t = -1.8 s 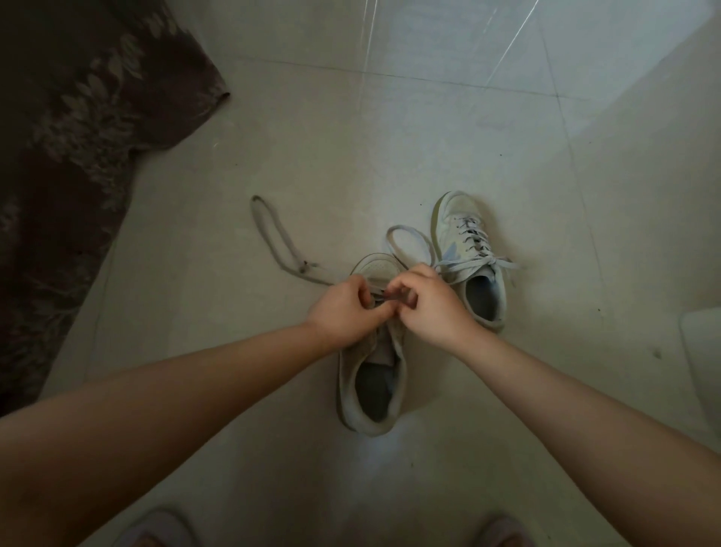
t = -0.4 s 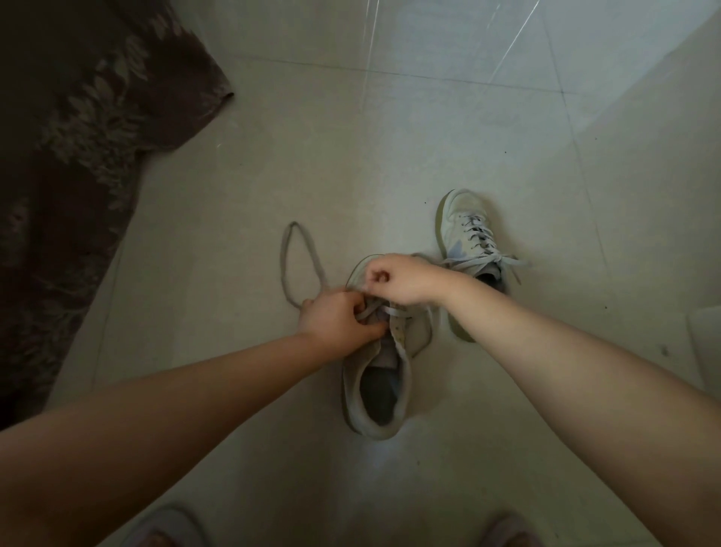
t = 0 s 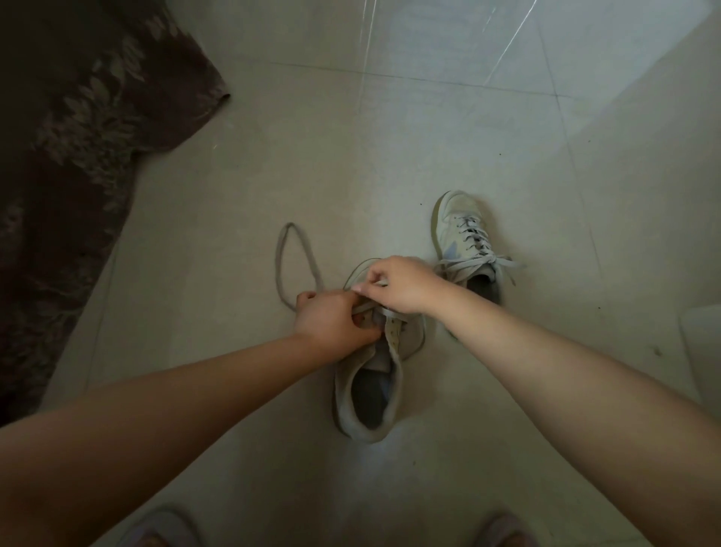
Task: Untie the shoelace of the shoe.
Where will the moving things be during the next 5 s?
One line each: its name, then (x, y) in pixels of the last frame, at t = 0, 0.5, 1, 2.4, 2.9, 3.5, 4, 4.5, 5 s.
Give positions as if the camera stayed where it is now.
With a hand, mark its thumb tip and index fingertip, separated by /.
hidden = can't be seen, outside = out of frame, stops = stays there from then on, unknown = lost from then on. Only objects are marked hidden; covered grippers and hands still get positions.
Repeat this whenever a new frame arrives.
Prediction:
gray flat shoelace: (366, 303) (368, 298) (377, 292) (376, 298) (394, 275) (390, 304) (417, 275) (420, 264) (420, 261)
left hand: (381, 315)/(366, 309) (378, 313)/(362, 300) (381, 315)/(362, 305) (385, 317)/(369, 311) (393, 334)/(365, 325) (388, 319)/(363, 320) (386, 323)/(360, 312) (384, 322)/(358, 312) (381, 318)/(354, 307)
right hand: (354, 286)/(371, 293) (361, 290)/(377, 301) (377, 251)/(390, 256) (367, 287)/(379, 281) (409, 219)/(413, 233) (394, 305)/(414, 316) (431, 246)/(433, 274) (468, 216)/(459, 234) (463, 227)/(455, 240)

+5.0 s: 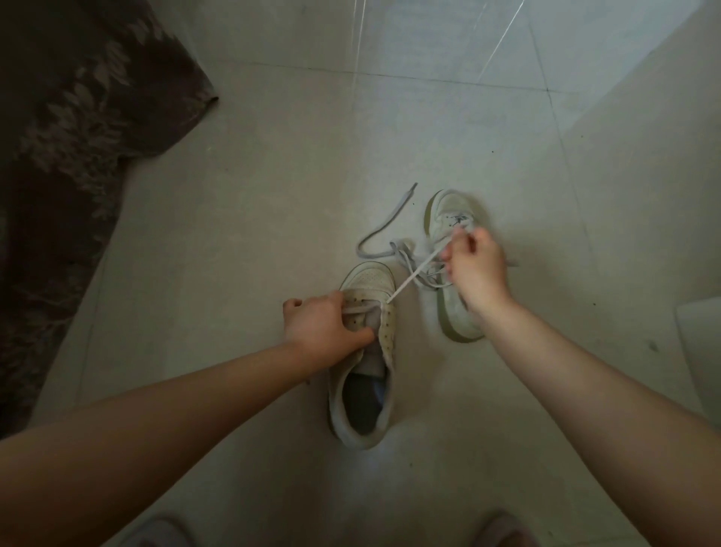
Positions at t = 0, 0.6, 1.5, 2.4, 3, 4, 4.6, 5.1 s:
off-white sneaker: (363, 355) (363, 355) (357, 355) (319, 308) (311, 253) (326, 244) stops
gray flat shoelace: (412, 262) (411, 255) (405, 244) (392, 220) (367, 204) stops
gray flat shoelace: (457, 224) (457, 224) (457, 224) (457, 224) (457, 224) (460, 289) (466, 282) (466, 288)
left hand: (375, 320)/(347, 309) (376, 324)/(341, 288) (374, 327)/(341, 294) (323, 276)/(287, 270) (312, 213)/(274, 216) (421, 295)/(421, 293) (443, 260)/(448, 270) (444, 254)/(454, 267)
right hand: (455, 227)/(447, 240) (445, 221)/(440, 233) (424, 239)/(421, 267) (383, 263)/(391, 220) (379, 220)/(375, 208) (487, 315)/(486, 306) (489, 313)/(487, 288) (464, 313)/(467, 307)

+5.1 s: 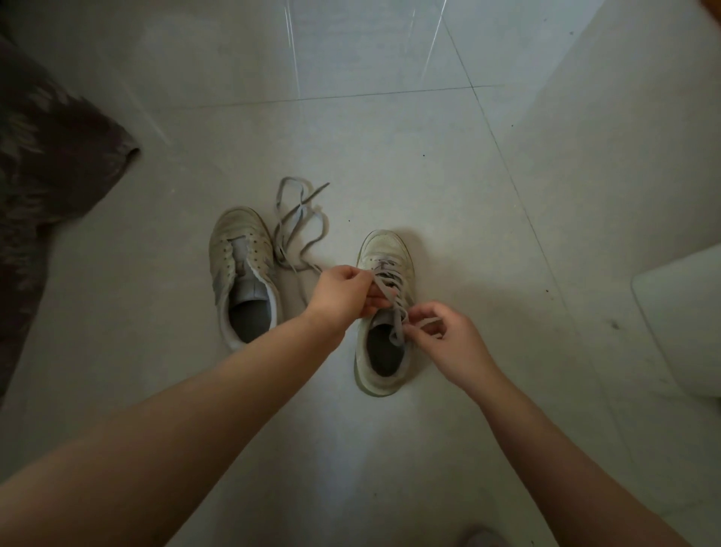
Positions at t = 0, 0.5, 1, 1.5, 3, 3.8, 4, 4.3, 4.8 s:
off-white sneaker with blue patch: (384, 314) (384, 314) (384, 314) (384, 314) (395, 325) (391, 327) (391, 327) (383, 334) (384, 337)
gray flat shoelace: (394, 302) (383, 298) (389, 301) (386, 306) (397, 308) (381, 299) (378, 300) (378, 314) (376, 317)
left hand: (368, 271)/(381, 282) (295, 219)/(308, 227) (380, 322)/(376, 304) (383, 322)/(376, 316) (308, 231)/(279, 198) (374, 321)/(383, 317) (400, 336)/(376, 317) (381, 342)/(364, 322) (376, 337)/(368, 320)
right hand: (402, 327)/(404, 320) (466, 320)/(467, 328) (394, 319)/(393, 303) (391, 318)/(391, 318) (473, 305)/(485, 302) (392, 322)/(385, 312) (384, 326)/(381, 319) (383, 311)/(377, 307) (370, 308)/(379, 318)

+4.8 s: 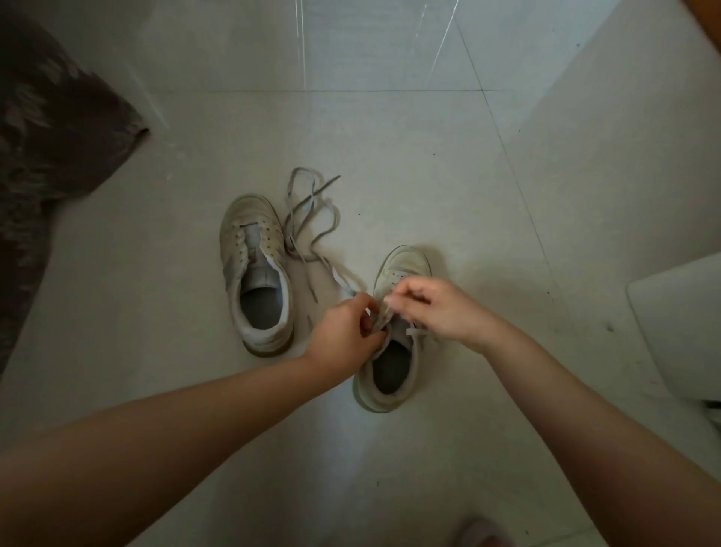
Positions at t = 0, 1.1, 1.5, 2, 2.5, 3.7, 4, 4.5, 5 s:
gray flat shoelace: (391, 308) (395, 310) (401, 306) (392, 310) (395, 305) (405, 306) (405, 306) stops
left hand: (386, 329)/(379, 312) (388, 333)/(376, 315) (389, 333)/(379, 311) (388, 333)/(376, 311) (389, 334)/(377, 310) (407, 343)/(394, 338) (420, 346)/(397, 333) (422, 339)/(398, 339) (420, 334)/(400, 343)
right hand: (384, 300)/(393, 309) (373, 304)/(397, 308) (403, 270)/(406, 281) (371, 296)/(370, 298) (382, 299)/(386, 300) (415, 332)/(420, 341) (414, 331)/(412, 333) (413, 315)/(419, 317) (416, 305)/(417, 311)

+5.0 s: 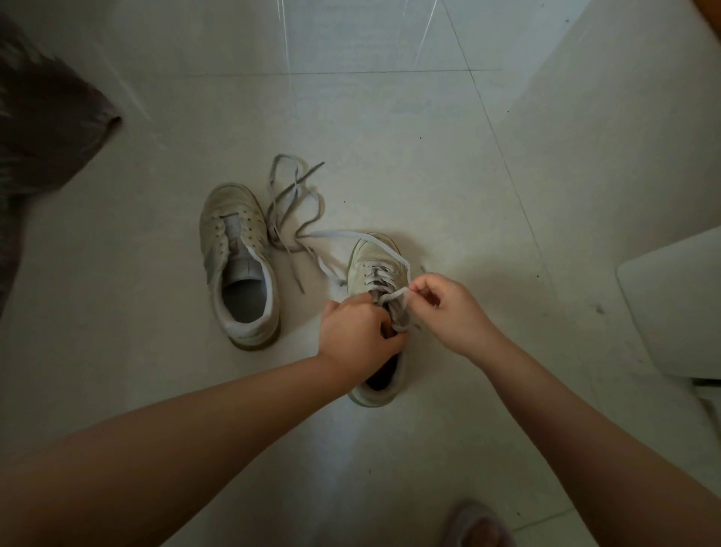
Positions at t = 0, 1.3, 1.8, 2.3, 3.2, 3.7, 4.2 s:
gray flat shoelace: (390, 289) (392, 287) (392, 287) (391, 287) (372, 287) stops
left hand: (408, 322)/(388, 331) (410, 325)/(389, 332) (407, 327)/(387, 328) (409, 324)/(385, 331) (375, 316)/(355, 307) (370, 314)/(357, 308) (365, 315)/(350, 308)
right hand: (403, 293)/(405, 299) (396, 307)/(405, 319) (398, 307)/(404, 321) (393, 311)/(392, 315) (373, 293)/(374, 291) (388, 290)/(389, 294) (387, 278)/(385, 282)

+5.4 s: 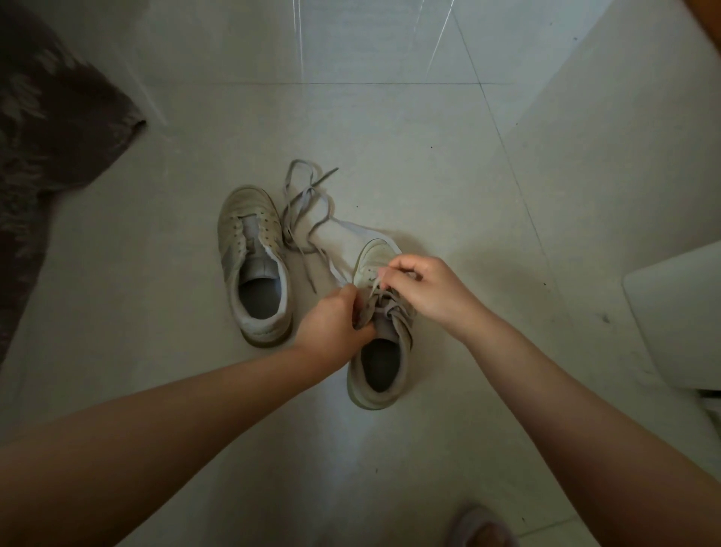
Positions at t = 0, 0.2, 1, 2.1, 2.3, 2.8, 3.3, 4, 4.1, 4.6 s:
gray flat shoelace: (386, 293) (381, 288) (377, 282) (379, 278) (383, 285) (390, 287) (379, 290) stops
left hand: (374, 322)/(359, 311) (377, 320)/(362, 306) (377, 319)/(360, 307) (384, 322)/(358, 313) (383, 314)/(358, 307) (398, 308)/(389, 294) (327, 253)/(314, 251) (404, 312)/(391, 325) (403, 311)/(390, 323) (400, 316)/(390, 325)
right hand: (377, 268)/(379, 289) (363, 284)/(381, 299) (362, 296)/(367, 295) (358, 240)/(356, 223) (391, 247)/(385, 244) (407, 304)/(407, 307) (396, 306)/(406, 309) (397, 306)/(397, 308) (393, 309)/(396, 307) (392, 299)/(399, 301)

